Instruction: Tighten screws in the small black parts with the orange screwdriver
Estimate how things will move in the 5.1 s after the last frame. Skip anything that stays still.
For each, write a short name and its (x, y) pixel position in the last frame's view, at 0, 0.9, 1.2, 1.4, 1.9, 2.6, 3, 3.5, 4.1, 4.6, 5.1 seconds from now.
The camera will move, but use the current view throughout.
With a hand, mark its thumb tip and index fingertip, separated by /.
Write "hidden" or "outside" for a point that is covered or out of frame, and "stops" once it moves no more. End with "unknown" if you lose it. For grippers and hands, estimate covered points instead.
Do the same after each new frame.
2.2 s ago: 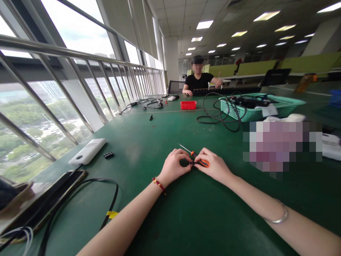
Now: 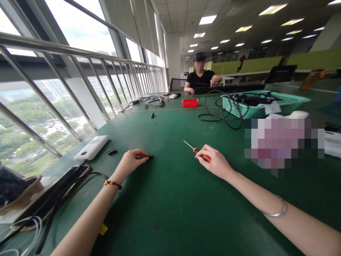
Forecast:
orange and black screwdriver: (198, 153) (205, 149) (203, 158) (203, 160) (203, 159) (203, 161) (203, 162) (203, 164) (203, 165) (204, 164) (202, 159)
small black plastic part: (150, 156) (187, 155) (185, 154) (186, 154) stops
left hand: (150, 158)/(148, 158) (184, 157)/(188, 155) stops
right hand: (199, 158)/(197, 159) (203, 153)/(202, 149) (202, 159)/(204, 159) (201, 161)/(203, 160) (201, 162)/(203, 160) (200, 163)/(202, 162) (199, 164)/(202, 163) (200, 168)/(202, 154) (199, 167)/(200, 160) (200, 165)/(202, 156) (201, 166)/(205, 153)

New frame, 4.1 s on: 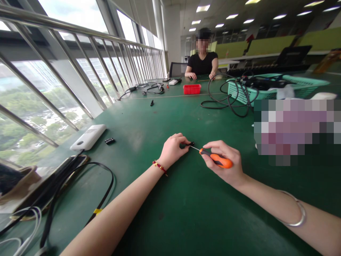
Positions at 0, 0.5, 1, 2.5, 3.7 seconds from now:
right hand: (204, 156)/(206, 149) (206, 155)/(208, 145) (207, 156)/(213, 142) (205, 155)/(209, 140) (204, 159)/(207, 144)

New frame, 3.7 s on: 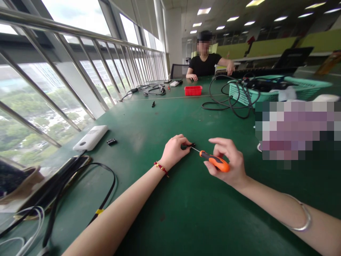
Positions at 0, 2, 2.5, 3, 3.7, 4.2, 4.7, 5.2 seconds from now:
orange and black screwdriver: (209, 158) hidden hidden (233, 167) (216, 144) (215, 145) (214, 140) (216, 145)

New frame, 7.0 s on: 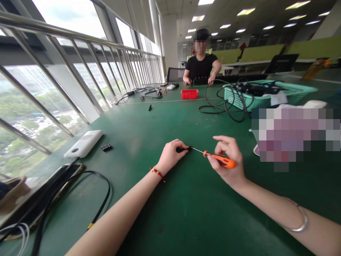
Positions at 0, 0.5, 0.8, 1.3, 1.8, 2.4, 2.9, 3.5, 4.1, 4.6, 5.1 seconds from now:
orange and black screwdriver: (213, 157) (214, 155) (214, 155) (214, 157) (214, 158) (214, 158) (193, 158) (189, 156) (204, 154) (212, 142) (201, 148)
small black plastic part: (189, 149) (189, 149) (189, 148) (189, 148) (189, 149) (189, 150) (189, 150) (189, 149) (190, 150) (193, 152) (196, 157)
left hand: (187, 152)/(188, 152) (186, 151)/(188, 151) (186, 152)/(188, 151) (186, 152)/(188, 151) (186, 151)/(188, 151) (186, 152)/(188, 151) (186, 152)/(188, 152) (187, 151)/(188, 151) (187, 152)/(188, 151) (190, 156)/(191, 155) (193, 160)/(194, 158)
right hand: (208, 156)/(213, 144) (209, 153)/(211, 147) (209, 154)/(219, 138) (208, 154)/(213, 143) (207, 156)/(210, 148) (209, 155)/(209, 155) (204, 157)/(204, 148) (199, 170)/(186, 163) (205, 162)/(201, 156) (211, 148)/(207, 139) (200, 159)/(199, 157)

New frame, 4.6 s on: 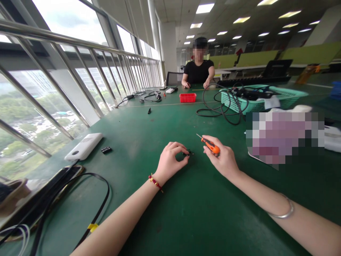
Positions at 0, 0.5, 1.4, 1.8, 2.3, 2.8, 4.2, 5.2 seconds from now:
orange and black screwdriver: (208, 144) (198, 150) (204, 144) (203, 146) (202, 147) (202, 147) (202, 147) (199, 149)
small black plastic part: (190, 153) (193, 158) (184, 153) (137, 157) (133, 156) (133, 156) (197, 155) (194, 156)
left hand: (188, 157)/(189, 156) (191, 160)/(192, 159) (183, 157)/(184, 157) (138, 162)/(135, 161) (133, 158)/(130, 157) (134, 158)/(131, 157) (196, 157)/(197, 157) (192, 159)/(193, 157)
right hand: (207, 149)/(203, 140) (197, 159)/(196, 158) (202, 154)/(199, 151) (202, 155)/(199, 154) (202, 155)/(198, 154) (202, 155)/(198, 155) (201, 154)/(200, 153) (199, 157)/(196, 156)

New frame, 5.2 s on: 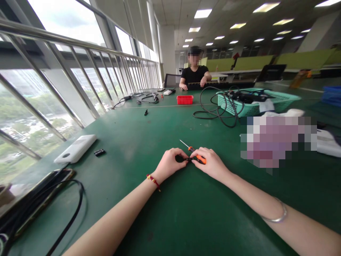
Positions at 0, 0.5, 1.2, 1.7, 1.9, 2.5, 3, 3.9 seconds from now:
orange and black screwdriver: (194, 152) (205, 156) (206, 156) (205, 158) (204, 158) (203, 160) (204, 167) (204, 169)
right hand: (193, 160)/(191, 159) (205, 157)/(203, 155) (207, 157)/(207, 157) (206, 161)/(205, 158) (204, 161)/(203, 159) (200, 163)/(204, 151) (197, 166)/(205, 147) (197, 167)/(197, 161)

